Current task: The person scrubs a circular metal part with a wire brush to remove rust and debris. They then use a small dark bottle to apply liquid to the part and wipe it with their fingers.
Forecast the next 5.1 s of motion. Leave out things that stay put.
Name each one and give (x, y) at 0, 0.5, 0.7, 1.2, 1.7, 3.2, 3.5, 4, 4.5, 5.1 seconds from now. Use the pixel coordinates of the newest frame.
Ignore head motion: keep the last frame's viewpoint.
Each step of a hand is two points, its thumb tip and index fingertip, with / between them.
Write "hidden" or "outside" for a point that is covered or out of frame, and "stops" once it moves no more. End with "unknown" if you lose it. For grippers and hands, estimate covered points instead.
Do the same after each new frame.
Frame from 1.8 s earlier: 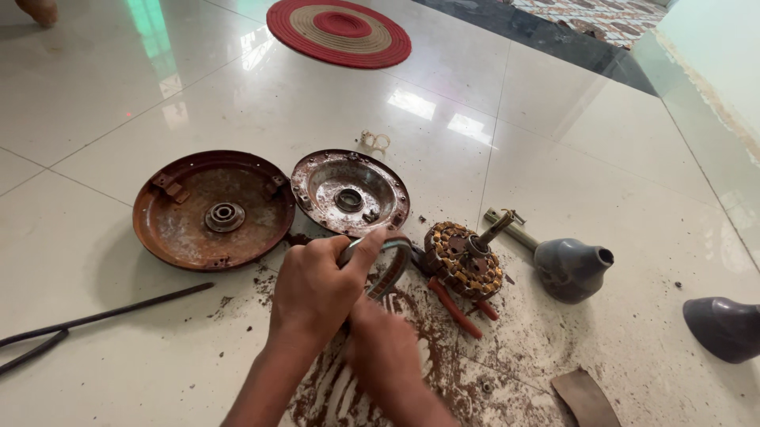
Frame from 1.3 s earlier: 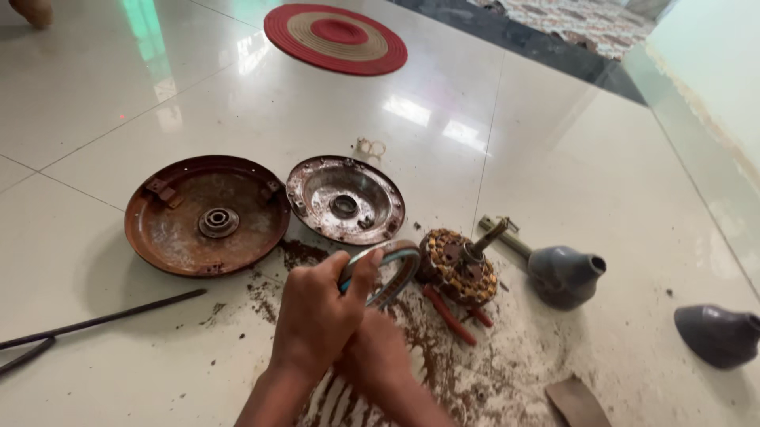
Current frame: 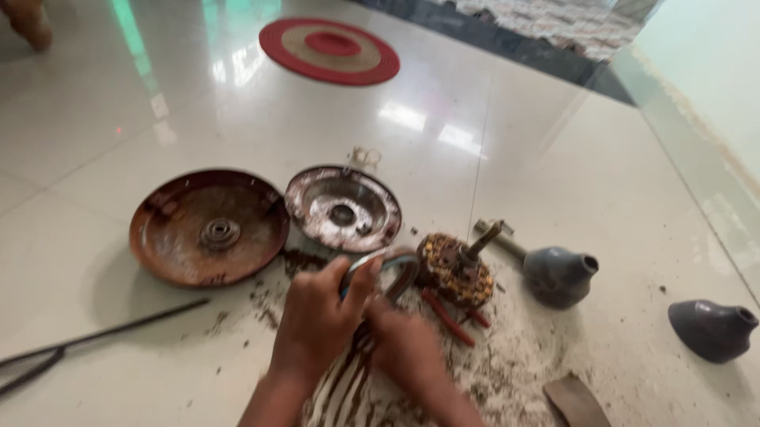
metal ring with blue stripe: (380, 282) (384, 279) (377, 277) (382, 279) (323, 276) (326, 306) stops
small brown sandpaper piece: hidden (359, 323) (360, 320) hidden hidden (463, 414) (463, 414) hidden hidden hidden
dark gray cone-shaped fan canopy: (558, 276) (558, 276) (558, 276) (558, 276) (558, 276) (333, 296) (338, 303) (339, 300) (312, 277) (345, 289)
dark gray cone-shaped fan canopy: (712, 330) (712, 330) (712, 330) (712, 330) (712, 330) (712, 330) (687, 326) (608, 328) (528, 330) (532, 329)
left hand: (378, 259)/(352, 295) (381, 249)/(357, 293) (375, 248)/(351, 291) (383, 256)/(362, 285) (285, 232)/(288, 280) (358, 287)/(308, 245) (346, 332)/(313, 263) (347, 297)/(319, 260) (280, 254)/(279, 254) (327, 270)/(306, 256)
right hand: (360, 344)/(355, 323) (378, 356)/(359, 315) (385, 345)/(368, 317) (349, 353)/(344, 340) unknown

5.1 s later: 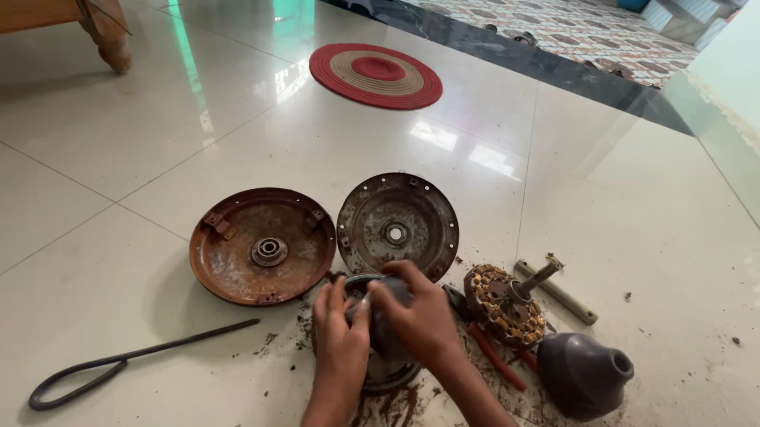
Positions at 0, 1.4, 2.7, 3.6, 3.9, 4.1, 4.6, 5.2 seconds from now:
dark gray cone-shaped fan canopy: (387, 318) (390, 348) (383, 336) (374, 322) (381, 328) (375, 322) (382, 302) (374, 317)
left hand: (365, 292)/(343, 276) (396, 310)/(389, 308) (373, 299)/(379, 308) (359, 298)/(369, 283) (376, 306)/(375, 286) (370, 296)/(371, 281) (366, 272)/(367, 274) (375, 277)/(359, 281)
right hand: (376, 281)/(386, 269) (434, 283)/(399, 294) (392, 373)/(388, 330) (392, 361)/(388, 335) (416, 356)/(404, 328) (383, 387)/(376, 351) (419, 295)/(407, 294) (403, 319)/(408, 287)

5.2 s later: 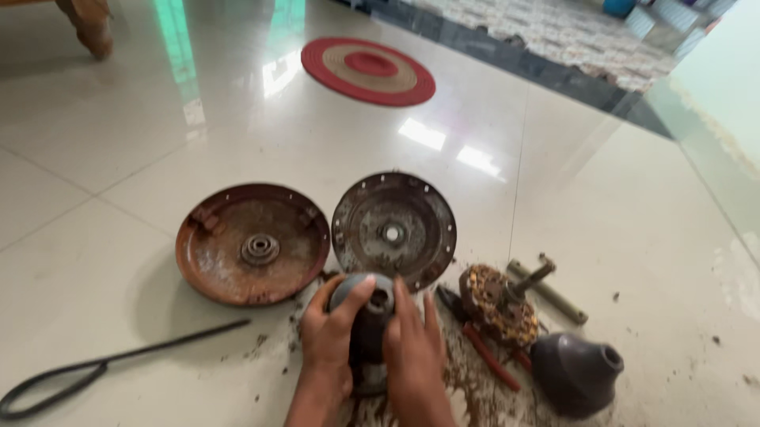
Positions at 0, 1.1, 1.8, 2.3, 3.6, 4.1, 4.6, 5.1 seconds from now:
dark gray cone-shaped fan canopy: (368, 316) (371, 299) (376, 336) (376, 330) (378, 334) (402, 347) (393, 345) (397, 325)
left hand: (367, 274)/(350, 278) (347, 257)/(354, 270) (362, 293)/(375, 292) (355, 281)/(370, 287) (382, 298)/(377, 288) (410, 324)/(395, 297) (393, 308)/(383, 292) (375, 278)/(341, 274)
right hand: (394, 317)/(398, 285) (501, 421)/outside (406, 258)/(372, 292) (410, 263)/(374, 271) (429, 334)/(435, 304) (466, 273)/(406, 276) (454, 282)/(401, 281) (375, 350)/(428, 276)

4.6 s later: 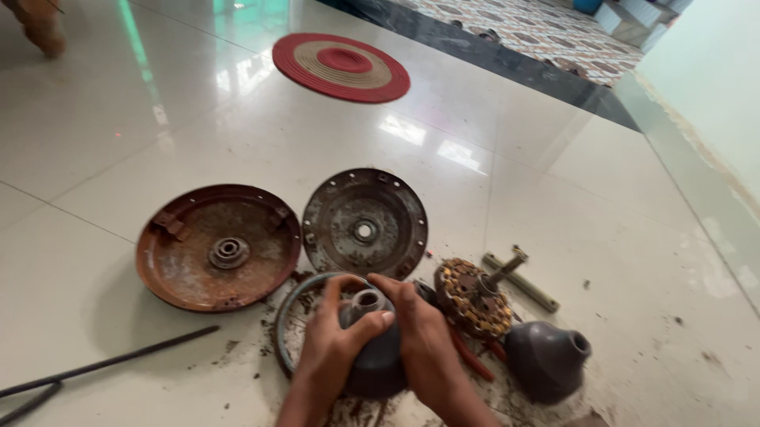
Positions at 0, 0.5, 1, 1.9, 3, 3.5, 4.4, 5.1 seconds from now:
dark gray cone-shaped fan canopy: (373, 344) (376, 323) (364, 332) (355, 334) (367, 334) (362, 339) (351, 329) (366, 346)
left hand: (371, 306)/(361, 290) (352, 278)/(319, 274) (362, 298)/(358, 285) (365, 301)/(349, 271) (381, 304)/(364, 289) (384, 310)/(355, 270) (349, 281)/(343, 301) (376, 317)/(363, 299)
right hand: (431, 277)/(379, 279) (354, 350)/(405, 273) (416, 312)/(387, 286) (408, 277)/(373, 259) (432, 306)/(411, 284) (418, 285)/(372, 287) (361, 348)/(372, 298) (408, 271)/(354, 296)

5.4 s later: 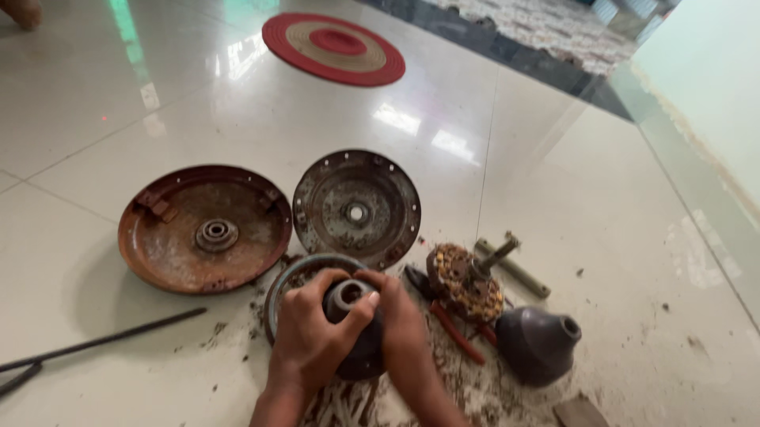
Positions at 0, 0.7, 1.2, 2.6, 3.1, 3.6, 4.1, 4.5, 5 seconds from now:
dark gray cone-shaped fan canopy: (355, 329) (353, 321) (342, 322) (379, 275) (369, 290) (362, 310) (370, 313) (369, 310) (362, 298)
left hand: (369, 296)/(353, 284) (364, 270)/(346, 271) (362, 278)/(346, 269) (350, 245)/(355, 275) (353, 275)/(355, 252) (333, 304)/(342, 268) (344, 289)/(351, 278) (343, 294)/(347, 281) (377, 295)/(344, 277)
right hand: (393, 275)/(360, 273) (383, 321)/(397, 286) (377, 289)/(362, 274) (363, 293)/(392, 268) (420, 263)/(356, 295) (373, 380)/(344, 333) (375, 375)/(356, 328) (371, 386)/(362, 331) (350, 337)/(346, 325)

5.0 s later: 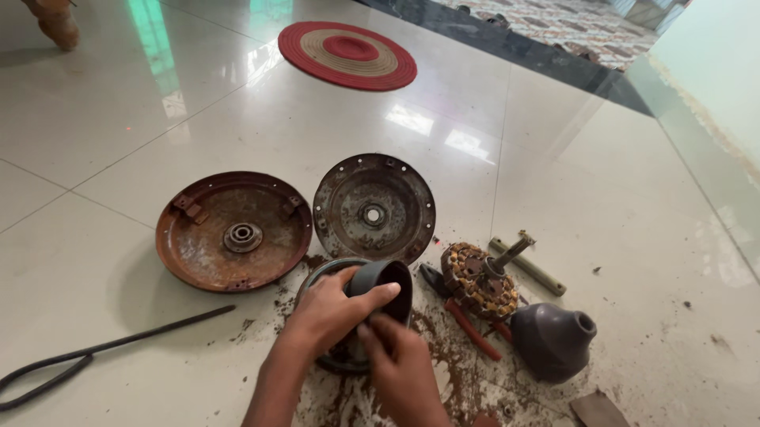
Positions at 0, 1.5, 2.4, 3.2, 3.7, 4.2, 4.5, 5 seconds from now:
dark gray cone-shaped fan canopy: (379, 297) (383, 299) (381, 301) (366, 295) stops
left hand: (393, 293)/(361, 276) (407, 287)/(375, 273) (403, 312)/(379, 268) (385, 294)/(359, 268) (386, 294)/(360, 267) (386, 287)/(362, 258) (379, 287)/(354, 256) (384, 283)/(340, 264)
right hand: (367, 334)/(364, 323) (388, 379)/(369, 334) (367, 342)/(354, 332) (356, 365)/(347, 343) (350, 354)/(341, 334) (337, 348)/(333, 312) (348, 365)/(340, 337) (372, 349)/(363, 341)

